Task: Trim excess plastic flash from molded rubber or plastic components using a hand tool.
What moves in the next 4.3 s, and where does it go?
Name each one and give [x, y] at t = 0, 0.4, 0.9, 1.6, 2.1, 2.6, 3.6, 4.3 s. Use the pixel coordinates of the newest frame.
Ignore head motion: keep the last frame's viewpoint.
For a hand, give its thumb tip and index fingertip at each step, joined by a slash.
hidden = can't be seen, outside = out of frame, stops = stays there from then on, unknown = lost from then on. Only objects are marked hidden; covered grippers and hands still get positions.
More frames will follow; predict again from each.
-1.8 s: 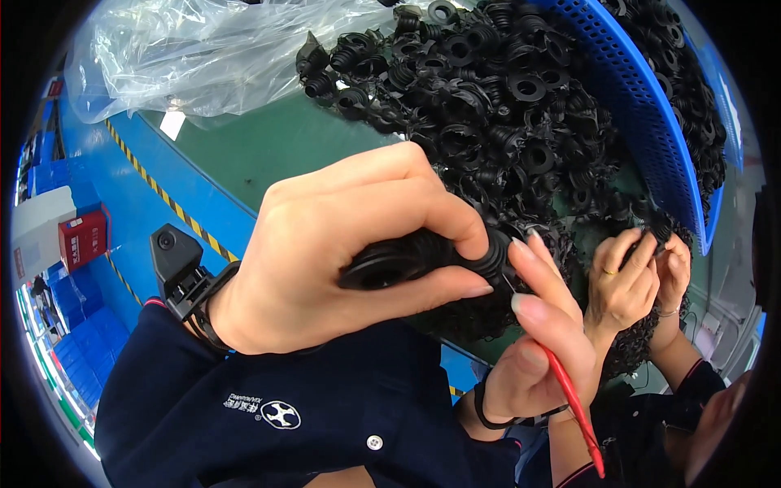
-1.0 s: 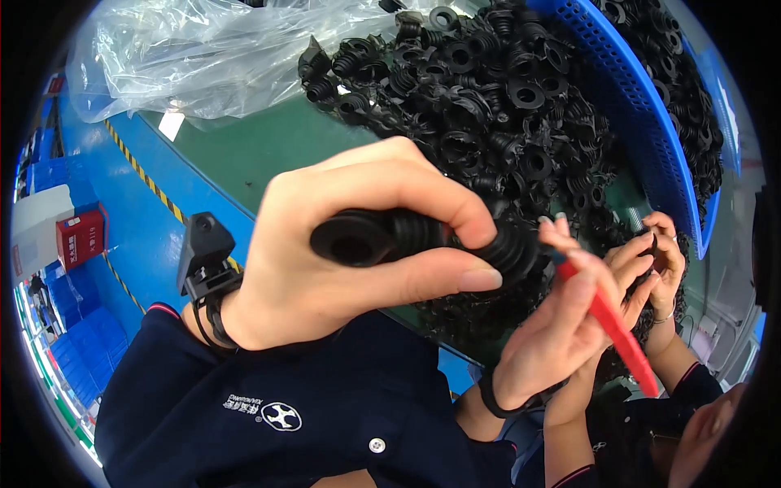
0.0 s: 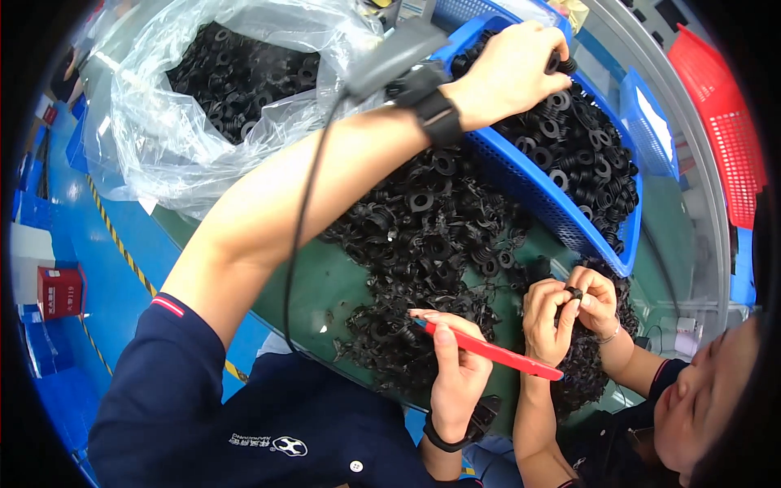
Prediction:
red utility knife: [486, 349] [486, 353] [489, 349] [484, 357] [477, 359] [524, 348] [493, 320] [472, 401]
black ribbed rubber boot: hidden hidden hidden [408, 301] [403, 305] [400, 362] [428, 333] [416, 321]
left hand: [574, 91]/[560, 64] [582, 82]/[573, 72] [583, 85]/[573, 54] [407, 324]/[400, 292] [396, 328]/[389, 303] [389, 382]/[371, 355] [400, 359]/[410, 330] [393, 348]/[388, 323]
right hand: [440, 329]/[434, 315] [435, 331]/[427, 318] [444, 327]/[436, 313] [453, 324]/[446, 302] [438, 346]/[427, 319] [486, 293]/[482, 280] [466, 289]/[447, 269] [427, 393]/[427, 352]

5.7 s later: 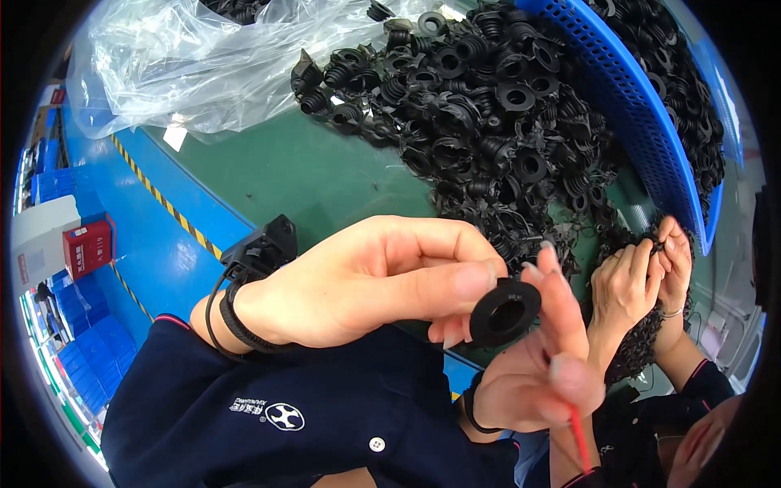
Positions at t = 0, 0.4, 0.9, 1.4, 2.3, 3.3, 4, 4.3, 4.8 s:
red utility knife: [576, 425] [587, 359] [575, 345] [569, 339] [565, 333] [479, 389] [499, 379] [520, 372] [560, 380]
black ribbed rubber boot: [504, 312] [501, 313] [497, 305] [496, 296] hidden [358, 221] [387, 227] [461, 324] [472, 336]
left hand: [486, 269]/[486, 298] [474, 280]/[490, 285] [472, 263]/[485, 289] [480, 264]/[482, 282] unknown
right hand: [534, 442]/[533, 348] [589, 390]/[574, 317] [571, 368]/[543, 299] [561, 371]/[526, 293] [557, 346]/[520, 292] [474, 328]/[480, 316] [501, 314]/[512, 302] [504, 322]/[509, 310] [536, 337]/[541, 320]

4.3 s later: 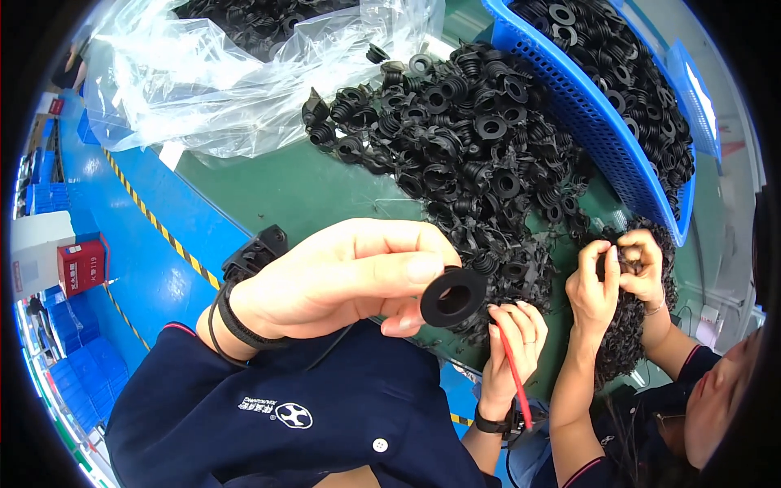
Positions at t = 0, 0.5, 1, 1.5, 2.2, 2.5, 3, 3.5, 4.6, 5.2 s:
red utility knife: [512, 368] [551, 371] [490, 434] [568, 370] [501, 368] [526, 367] [585, 331] [555, 281] [576, 292] [559, 280]
black ribbed rubber boot: [453, 298] [462, 310] [460, 327] [369, 262] [354, 201] [317, 162] [381, 231] [397, 265] [372, 224] [386, 257]
black rubber boot with flash: hidden hidden hidden hidden [447, 221] [404, 161] [466, 240] [469, 279] [443, 231] [465, 272]
left hand: [439, 242]/[429, 291] [447, 260]/[433, 307] [464, 286]/[460, 310] [383, 212]/[373, 243] [405, 224]/[410, 206] [378, 168]/[378, 144] [452, 246]/[446, 233] [458, 305]/[462, 237] [445, 256]/[432, 222] [442, 315]/[435, 278]
right hand: [493, 325]/[497, 313] [524, 335]/[527, 319] [546, 436]/[562, 325] [565, 339]/[552, 300] [478, 327]/[484, 306] [497, 329]/[495, 306] [580, 303]/[556, 278] [514, 226]/[503, 194] [554, 244]/[546, 214] [557, 268]/[523, 248]

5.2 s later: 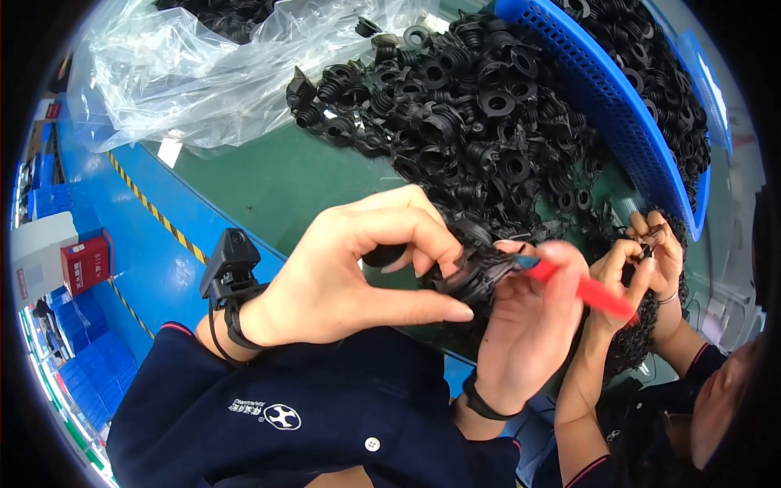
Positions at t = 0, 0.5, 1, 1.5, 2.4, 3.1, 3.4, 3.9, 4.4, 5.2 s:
red utility knife: [578, 287] [586, 359] [521, 401] [590, 309] [583, 331] [565, 354] [522, 385] [581, 335] [605, 315] [543, 368]
black ribbed rubber boot: [383, 254] [383, 250] [390, 248] [397, 246] hidden hidden hidden hidden [353, 207] hidden
black rubber boot with flash: [473, 273] [459, 263] [485, 300] [493, 255] [464, 263] [474, 267] [476, 258] [472, 220] [445, 199] hidden
left hand: [445, 320]/[438, 280] [450, 301]/[446, 267] [438, 305]/[445, 292] [465, 292]/[471, 254] [446, 297]/[447, 266] [449, 302]/[451, 270] [448, 294]/[440, 274] [440, 187]/[443, 219] [435, 220]/[423, 208] [445, 246]/[452, 229]
right hand: [578, 273]/[540, 248] [563, 354]/[534, 298] [542, 269]/[536, 245] [570, 258]/[541, 216] [546, 270]/[540, 236] [533, 351]/[507, 291] [512, 302]/[515, 265] [536, 285]/[522, 258] [627, 333]/[608, 279] [496, 306]/[503, 289]

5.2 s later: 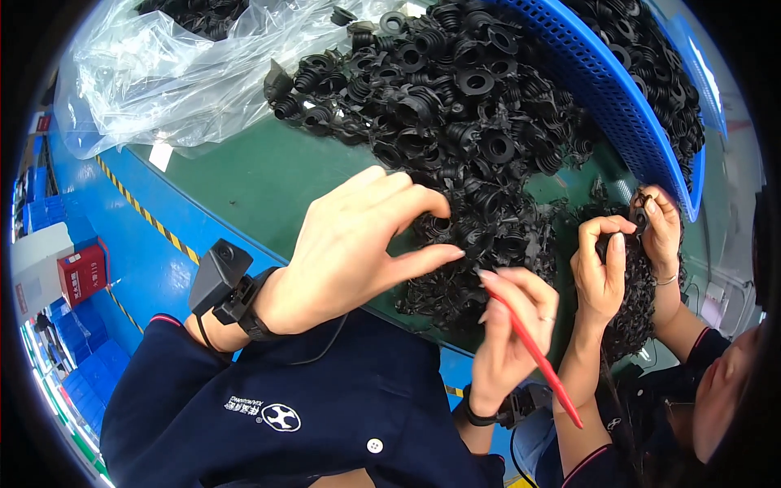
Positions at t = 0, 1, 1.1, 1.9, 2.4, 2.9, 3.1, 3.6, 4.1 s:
red utility knife: [536, 354] [557, 265] [574, 273] [585, 234] [563, 277] [578, 336] [566, 336] [613, 329] [582, 291]
black ribbed rubber boot: hidden [313, 182] [365, 208] [361, 111] [400, 239] [384, 217] [385, 226] [371, 273] [377, 233]
black rubber boot with flash: hidden [468, 248] [476, 258] [505, 260] [486, 235] [470, 217] [472, 218] [470, 295] [491, 251]
left hand: [426, 230]/[432, 213] [396, 228]/[420, 137] [407, 247]/[434, 192] [420, 159]/[430, 111] [466, 256]/[469, 212] [449, 242]/[447, 210] [448, 260]/[450, 221] [442, 319]/[430, 274] [453, 266]/[457, 221]
right hand: [484, 291]/[490, 272] [571, 259]/[516, 251] [574, 263]/[521, 258] [564, 194]/[519, 166] [518, 204]/[507, 163] [519, 280]/[538, 243] [491, 293]/[505, 252] [573, 231]/[574, 205] [552, 241]/[536, 191]

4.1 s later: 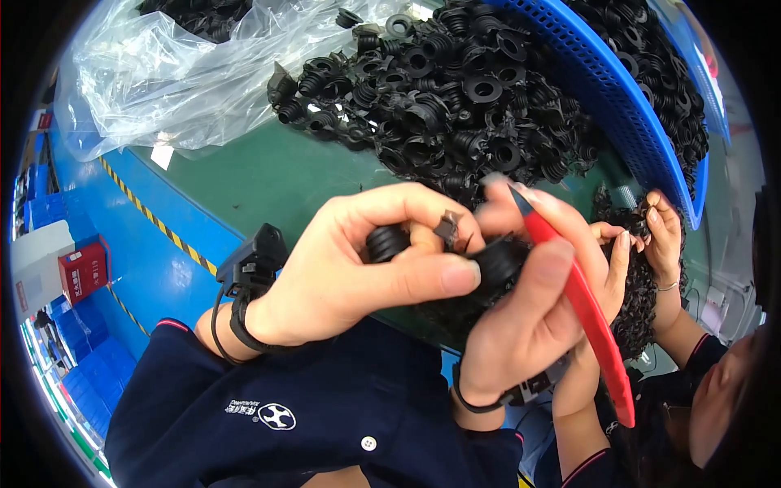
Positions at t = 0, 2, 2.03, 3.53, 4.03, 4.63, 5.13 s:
red utility knife: [586, 305] [593, 342] [595, 335] [603, 314] [590, 308] [566, 269] [575, 344]
black ribbed rubber boot: [386, 244] [359, 266] [357, 265] [360, 282] [367, 296] [360, 270] hidden
black rubber boot with flash: [498, 264] [474, 242] [473, 242] [472, 261] [473, 286] [420, 265] [446, 308]
left hand: [460, 278]/[465, 233] [425, 275]/[419, 263] [431, 281]/[418, 264] [418, 189]/[453, 259] [433, 219]/[450, 285] [400, 150]/[411, 271] [448, 238]/[429, 299]
right hand: [559, 255]/[544, 204] [563, 328]/[539, 275] [570, 321]/[542, 271] [581, 285]/[561, 261] [561, 272]/[543, 248] [500, 235]/[495, 217] [566, 377]/[507, 300]

